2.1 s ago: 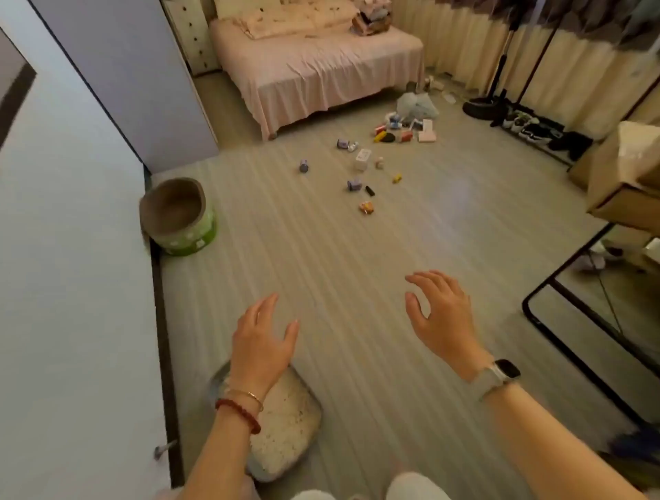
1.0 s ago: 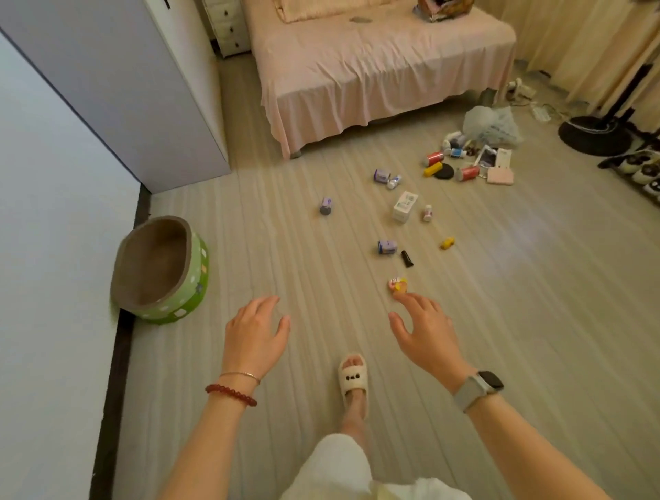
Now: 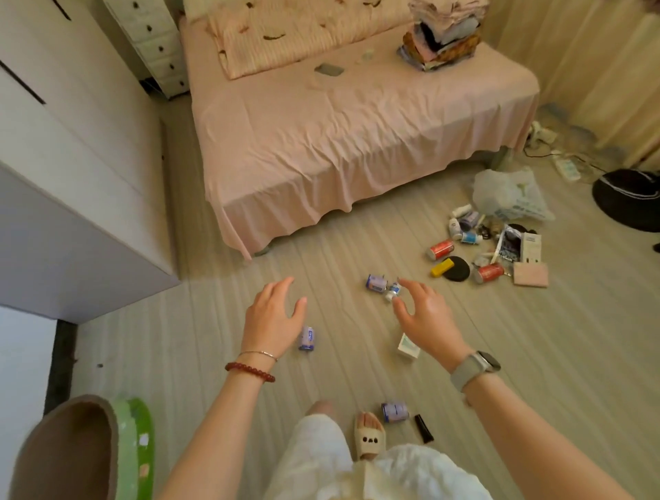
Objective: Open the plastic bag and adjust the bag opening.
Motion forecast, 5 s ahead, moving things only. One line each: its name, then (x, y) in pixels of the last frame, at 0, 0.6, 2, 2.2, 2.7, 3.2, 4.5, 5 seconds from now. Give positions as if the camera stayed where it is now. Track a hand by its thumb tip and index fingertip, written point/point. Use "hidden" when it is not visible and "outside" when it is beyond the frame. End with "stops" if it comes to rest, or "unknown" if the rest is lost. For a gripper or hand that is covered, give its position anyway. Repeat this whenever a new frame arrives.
white plastic bag with blue logo: (509, 195) (509, 195) (509, 195) (509, 195) (512, 194) (572, 188) (525, 210) (502, 211)
left hand: (301, 296)/(292, 275) (347, 119)/(344, 112) (521, 149)/(524, 148) (518, 175)/(530, 169) (539, 182)/(533, 182) (599, 168)/(591, 168) (532, 195)/(528, 198) (528, 187)/(525, 188)
right hand: (394, 296)/(398, 279) (411, 127)/(420, 126) (526, 163)/(533, 167) (509, 188)/(514, 191) (533, 195)/(547, 199) (560, 176)/(576, 181) (551, 214)/(553, 212) (537, 205)/(547, 200)

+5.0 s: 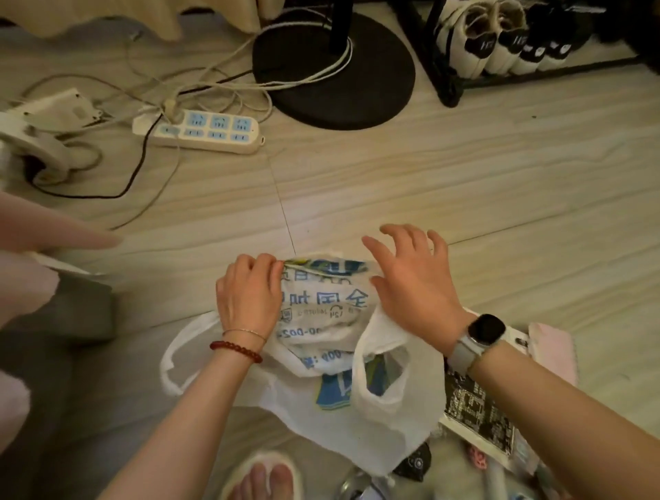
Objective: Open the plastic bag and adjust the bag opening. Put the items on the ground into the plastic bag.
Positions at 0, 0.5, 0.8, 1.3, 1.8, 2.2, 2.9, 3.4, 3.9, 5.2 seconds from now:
white plastic bag with blue logo: (325, 356) (334, 354) (311, 319) (325, 347) (307, 320) (297, 315) (269, 281) (269, 281) (269, 281) (357, 270)
white rectangular product box: (487, 345) (487, 345) (487, 345) (487, 345) (487, 345) (487, 345) (487, 345) (490, 304) (546, 342) (357, 259)
small bottle with dark round cap: (430, 316) (430, 316) (430, 316) (430, 316) (430, 316) (430, 316) (430, 316) (430, 316) (446, 320) hidden
left hand: (277, 261)/(272, 266) (333, 347)/(317, 293) (286, 294)/(266, 253) (320, 345)/(310, 300) (297, 305)/(281, 277) (291, 329)/(284, 273) (369, 283)/(359, 250) (426, 371)/(415, 345) (461, 333)/(460, 294) (269, 267)/(266, 258)
right hand: (380, 280)/(368, 241) (391, 358)/(404, 357) (386, 302)/(400, 319) (361, 343)/(364, 332) (366, 315)/(406, 344) (343, 379)/(341, 297) (437, 300)/(436, 251) (472, 334)/(512, 269) (558, 312)/(597, 273) (341, 277)/(322, 255)

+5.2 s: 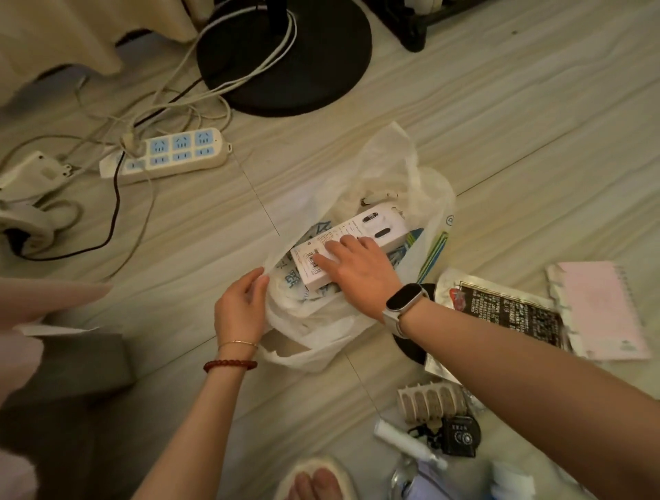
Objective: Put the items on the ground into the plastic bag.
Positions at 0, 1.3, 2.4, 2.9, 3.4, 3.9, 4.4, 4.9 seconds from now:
white plastic bag with blue logo: (356, 253) (361, 272) (361, 272) (361, 272) (361, 272) (351, 275) (372, 251) (355, 260)
white rectangular product box: (349, 242) (368, 249) (368, 249) (368, 249) hidden hidden hidden hidden
dark foil snack packet: (500, 318) (556, 328) (587, 289) (601, 223) (360, 227) (411, 241) stops
black round flat disc: (412, 340) (412, 340) (431, 332) (420, 298) (264, 264) (360, 230) (445, 278) (445, 278)
left hand: (262, 274)/(258, 266) (537, 290)/(512, 240) (452, 328)/(465, 288) (410, 267)/(406, 255) (240, 249)/(238, 245) (344, 221)/(339, 205) (372, 282)/(356, 266) (293, 262)/(245, 242)
right hand: (337, 265)/(313, 248) (589, 281)/(585, 297) (656, 290)/(647, 277) outside (387, 221)/(380, 213) (430, 236)/(425, 245) (472, 245)/(470, 251) (360, 219)/(377, 170)

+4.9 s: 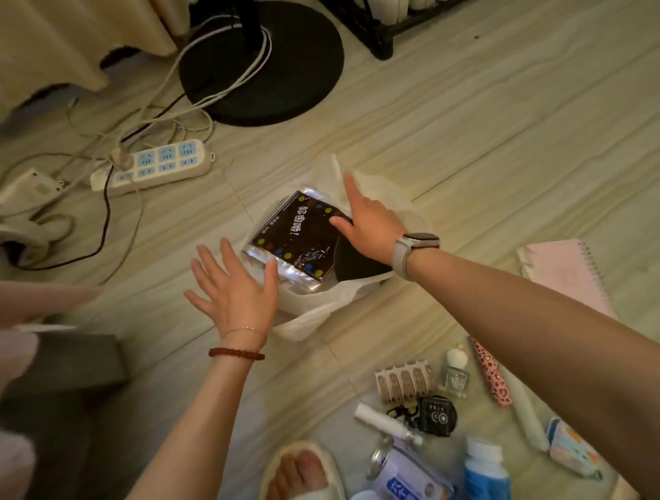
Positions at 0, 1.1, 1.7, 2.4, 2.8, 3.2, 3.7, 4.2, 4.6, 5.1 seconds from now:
white plastic bag with blue logo: (325, 253) (391, 247) (391, 247) (391, 247) (391, 247) (391, 247) (391, 247) (381, 246) (386, 237) (386, 237)
pink spiral notebook: (565, 275) (565, 275) (565, 275) (563, 284) (585, 267) (581, 168) (435, 186) (424, 214) (457, 226) (457, 226)
pink leopard-print stick: (491, 372) (491, 372) (491, 372) (489, 384) (545, 346) (396, 217) (387, 233) stops
beige hair claw clip: (403, 381) (403, 381) (403, 381) (403, 381) (403, 381) (403, 381) (403, 381) (403, 381) (420, 379) (446, 330)
small glass bottle with white cap: (456, 371) (456, 371) (456, 371) (456, 371) (456, 371) (456, 371) (456, 371) (456, 371) (456, 371) (483, 343)
left hand: (271, 259)/(226, 242) (342, 212)/(313, 163) (359, 260)/(345, 225) (473, 357)/(502, 339) (532, 347)/(526, 328) (397, 220)/(382, 210) (380, 283)/(370, 283) (370, 275)/(364, 273) (437, 395)/(433, 343) (461, 348)/(448, 289)
right hand: (331, 215)/(345, 169) (473, 211)/(475, 169) (458, 223)/(453, 188) (559, 302)/(615, 297) (612, 278)/(618, 272) (610, 203)/(610, 181) (467, 207)/(468, 182) (442, 254)/(429, 232) (457, 368)/(448, 316) (481, 366)/(459, 326)

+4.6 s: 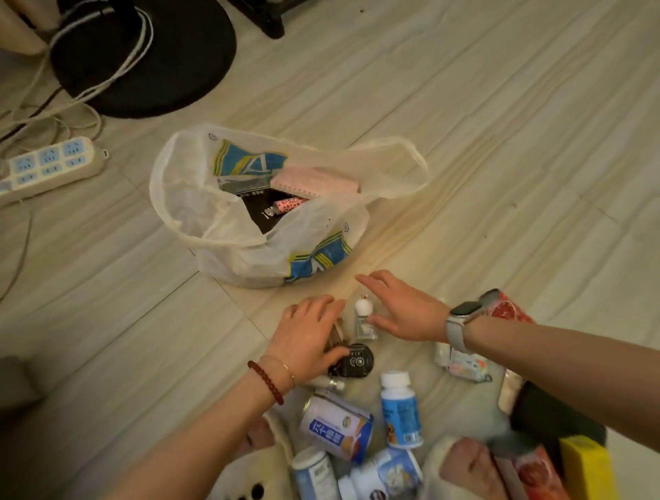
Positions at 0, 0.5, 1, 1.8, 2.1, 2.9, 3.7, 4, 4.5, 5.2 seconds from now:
white plastic bag with blue logo: (273, 206) (273, 206) (273, 206) (272, 195) (279, 204) (300, 208) (300, 208) (300, 208) (300, 208) (346, 221)
beige hair claw clip: (335, 332) (334, 278) (300, 214) (304, 218) stops
small glass bottle with white cap: (365, 319) (379, 287) (330, 209) hidden hidden (254, 233) hidden hidden hidden hidden
black keychain gadget: (355, 361) (355, 361) (355, 361) (355, 361) (355, 361) (360, 360) (302, 168) (335, 178) (383, 194) (383, 194)
translucent white tube: (442, 354) (442, 354) (442, 354) (442, 354) (442, 354) (438, 334) (391, 178) (326, 205) (410, 231) (410, 231)
left hand: (349, 341)/(343, 297) (347, 291)/(332, 242) (303, 226)/(291, 202) (262, 216)/(266, 215) (272, 226)/(273, 231) (359, 369)/(366, 332) (310, 167)/(301, 143) (304, 192)/(300, 185) (284, 205)/(251, 156) (273, 102)/(291, 122)
right hand: (365, 315)/(354, 272) (379, 307)/(361, 277) (322, 217)/(326, 191) (364, 202)/(361, 200) (387, 213)/(376, 209) (418, 318)/(435, 296) (384, 182)/(384, 167) (332, 212)/(329, 199) (383, 199)/(402, 158) (462, 134)/(441, 136)

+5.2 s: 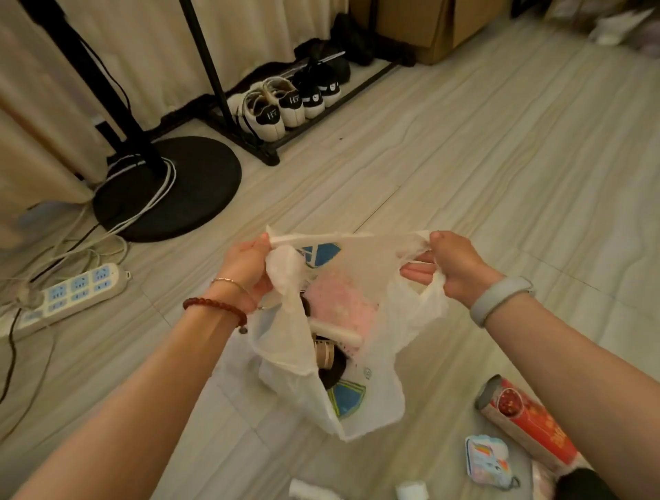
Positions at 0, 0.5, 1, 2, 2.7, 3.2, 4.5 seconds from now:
white plastic bag with blue logo: (335, 330) (370, 302) (372, 298) (372, 298) (372, 298) (372, 298) (383, 300)
lavender and blue drink can: outside outside outside outside outside (369, 329) (356, 320)
tall red drink can: (527, 423) (527, 423) (527, 423) (527, 423) (501, 400) (446, 314) (410, 324)
left hand: (269, 234)/(284, 245) (287, 249)/(287, 259) (337, 242)/(325, 218) (348, 280)/(345, 246) outside/(393, 490) (381, 320)/(363, 295) (365, 353)/(354, 357)
right hand: (428, 239)/(411, 242) (465, 211)/(455, 223) (437, 252)/(437, 224) (422, 286)/(424, 259) (485, 408)/(490, 360) (433, 305)/(453, 261) (411, 356)/(402, 350)

